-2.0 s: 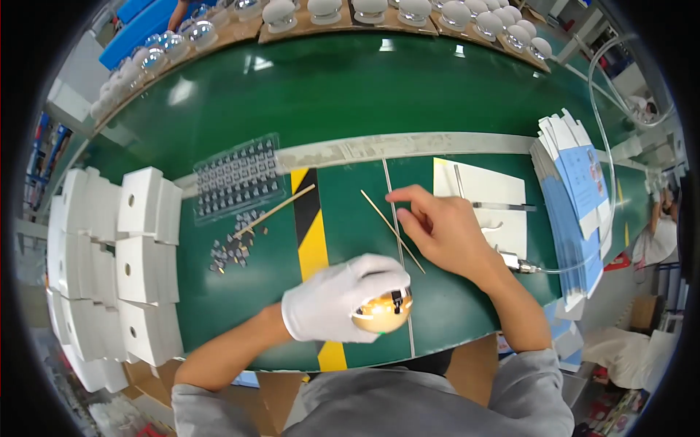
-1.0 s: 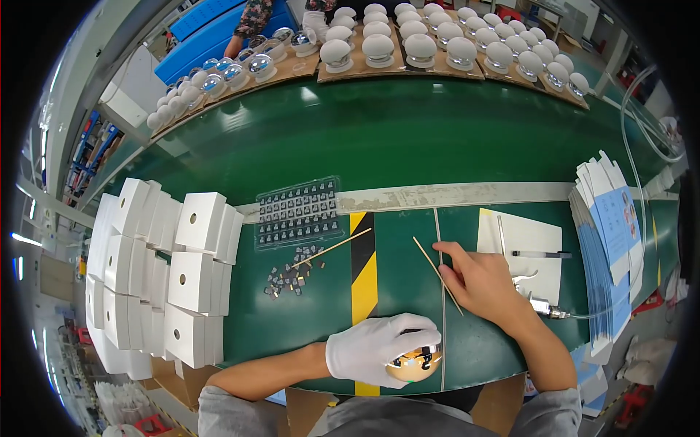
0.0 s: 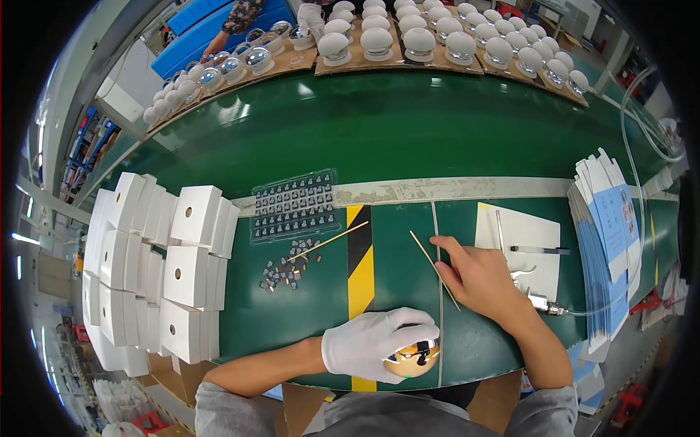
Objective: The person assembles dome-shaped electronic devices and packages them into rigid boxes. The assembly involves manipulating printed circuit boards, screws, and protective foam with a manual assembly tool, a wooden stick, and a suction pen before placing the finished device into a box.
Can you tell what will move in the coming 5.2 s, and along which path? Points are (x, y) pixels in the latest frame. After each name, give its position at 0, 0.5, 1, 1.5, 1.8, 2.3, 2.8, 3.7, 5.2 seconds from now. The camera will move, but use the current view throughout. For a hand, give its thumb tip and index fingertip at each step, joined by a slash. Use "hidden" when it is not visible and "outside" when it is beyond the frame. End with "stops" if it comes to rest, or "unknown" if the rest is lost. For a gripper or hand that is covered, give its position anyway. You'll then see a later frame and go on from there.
glass orb lamp with white base: (411, 353) (410, 352) (410, 355) (405, 344) (405, 348) (397, 336) (378, 325) (375, 334) (391, 336)
left hand: (404, 370)/(433, 334) (399, 374)/(431, 334) (406, 370)/(431, 336) (403, 370)/(425, 319) (403, 373)/(426, 324) (404, 373)/(419, 309) (405, 363)/(389, 290) (402, 364)/(390, 310) (407, 362)/(416, 311)
right hand: (441, 266)/(437, 243) (440, 270)/(438, 248) (440, 270)/(438, 247) (440, 269)/(435, 243) (439, 270)/(435, 245) (435, 270)/(432, 251) (412, 291)/(378, 312) (406, 319)/(371, 301) (413, 317)/(386, 300)

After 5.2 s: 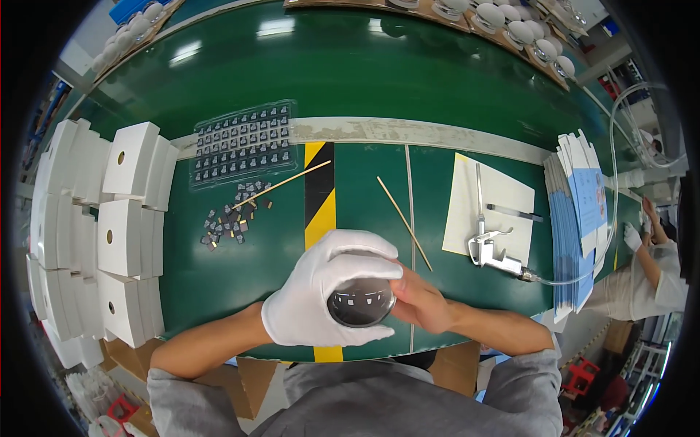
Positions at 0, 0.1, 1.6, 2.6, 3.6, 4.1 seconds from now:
glass orb lamp with white base: (360, 297) (365, 299) (314, 296) (344, 305) (339, 311) (346, 300)
left hand: (381, 328)/(395, 268) (383, 326)/(402, 276) (306, 280)/(301, 244) (369, 311)/(373, 273) (351, 261)/(387, 282) (366, 288)/(377, 280)
right hand: (385, 275)/(347, 254) (393, 280)/(350, 248) (336, 300)/(296, 274) (318, 341)/(328, 262) (359, 348)/(338, 261) (353, 321)/(333, 266)

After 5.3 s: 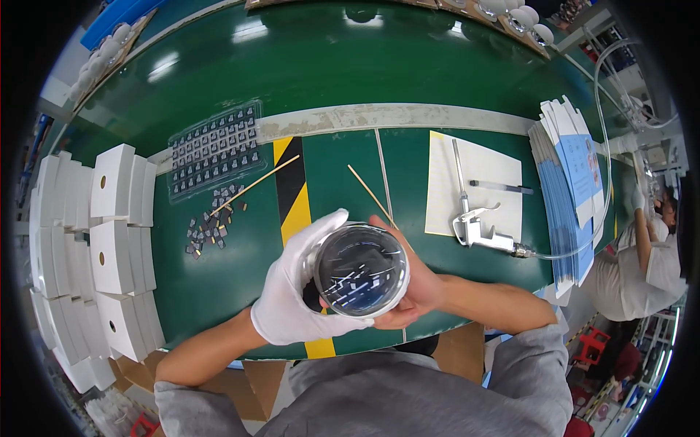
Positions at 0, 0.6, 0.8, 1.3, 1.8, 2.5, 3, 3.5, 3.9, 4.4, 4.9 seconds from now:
glass orb lamp with white base: (361, 271) (355, 286) (388, 274) (228, 366) (220, 327) (246, 342) (320, 376) (393, 327) (392, 338) (391, 331) (381, 326)
white foam insert: hidden hidden hidden (166, 375) (201, 325) (214, 370) (390, 313) (402, 326) (402, 330) (398, 327) (396, 327)
left hand: (364, 336)/(335, 218) (373, 315)/(364, 259) (387, 306)/(381, 274) (237, 370)/(212, 354) (218, 320)/(214, 318) (250, 395)/(244, 374) (333, 399)/(357, 372) (391, 338)/(440, 330) (387, 357)/(425, 351) (411, 353)/(448, 323) (429, 345)/(465, 328)
right hand: (379, 214)/(337, 316) (381, 257)/(327, 265) (419, 254)/(367, 248) (364, 333)/(348, 295) (356, 323)/(356, 296) (307, 413)/(279, 327) (381, 358)/(431, 270) (394, 347)/(414, 270) (409, 344)/(407, 267) (413, 344)/(408, 269) (417, 345)/(408, 274)

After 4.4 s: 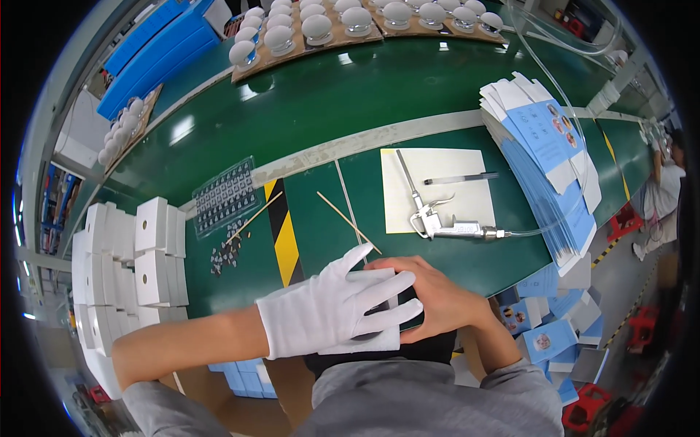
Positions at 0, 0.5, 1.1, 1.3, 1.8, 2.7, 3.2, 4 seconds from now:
glass orb lamp with white base: (366, 322) (356, 317) (344, 311) (358, 310) (358, 310) (277, 326) (215, 332) (257, 320)
white foam insert: (363, 314) (366, 316) (351, 310) (367, 311) (355, 311) (177, 400) (231, 327) (254, 322)
light blue product box: hidden hidden (592, 309) (592, 309) (598, 298) (246, 296) (220, 310) (248, 317)
left hand: (382, 340)/(406, 306) (397, 331)/(427, 311) (329, 355)/(353, 319) (359, 341)/(357, 289) (373, 371)/(327, 278) (286, 403)/(215, 288) (272, 370)/(207, 275) (232, 357)/(209, 321)
right hand: (396, 338)/(373, 266) (401, 339)/(376, 271) (553, 274)/(555, 265) (567, 306)/(571, 301) (606, 323)/(607, 318) (351, 333)/(339, 324) (335, 342)/(323, 323) (343, 341)/(326, 307)

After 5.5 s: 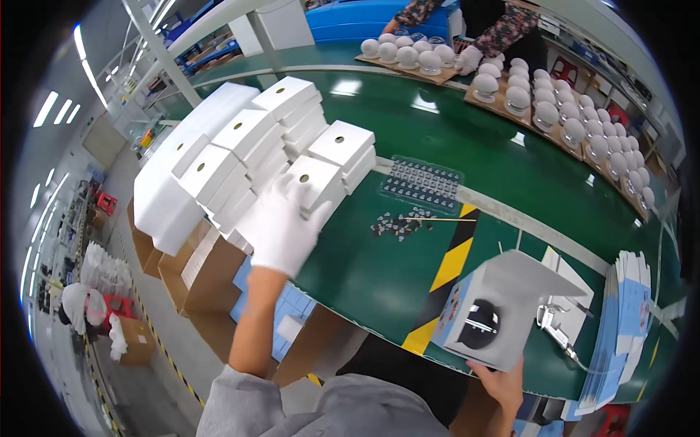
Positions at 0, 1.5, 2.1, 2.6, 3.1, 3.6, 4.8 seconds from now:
light blue product box: (487, 315) (521, 315) (499, 310) (500, 306) (499, 310) (496, 304) (487, 313)
small white box with round hole: (306, 181) (492, 318) (497, 317) (499, 312) (491, 305) (487, 317) hidden
left hand: (322, 208)/(307, 188) (464, 340)/(492, 312) (473, 347)/(490, 314) (472, 339)/(496, 298) (474, 344)/(483, 314) (459, 286)/(463, 239) (440, 375)/(468, 348)
right hand: (469, 364)/(494, 332) (490, 362)/(509, 351) (497, 362)/(512, 346) (504, 356)/(509, 345) (506, 354)/(501, 340) (560, 336)/(567, 291) (487, 400)/(496, 355)

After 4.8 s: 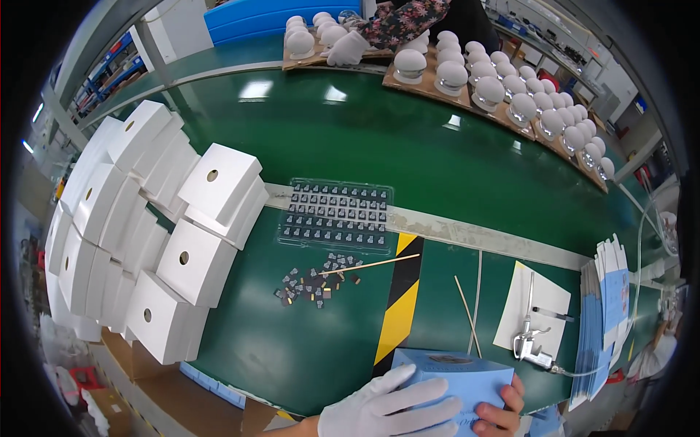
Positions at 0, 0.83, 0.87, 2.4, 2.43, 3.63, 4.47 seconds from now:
light blue product box: (454, 393) (444, 406) (443, 406) (469, 366) (472, 366) hidden (433, 377)
left hand: outside/(436, 427) outside outside (408, 432)/(422, 436) (414, 432)/outside (426, 411)/(433, 392) (419, 416)/(409, 386)
right hand: outside/(472, 423) outside/(448, 435) outside/(447, 434) outside/(427, 425) outside/(427, 425) (445, 343)/(442, 341) (346, 410)/(354, 398)

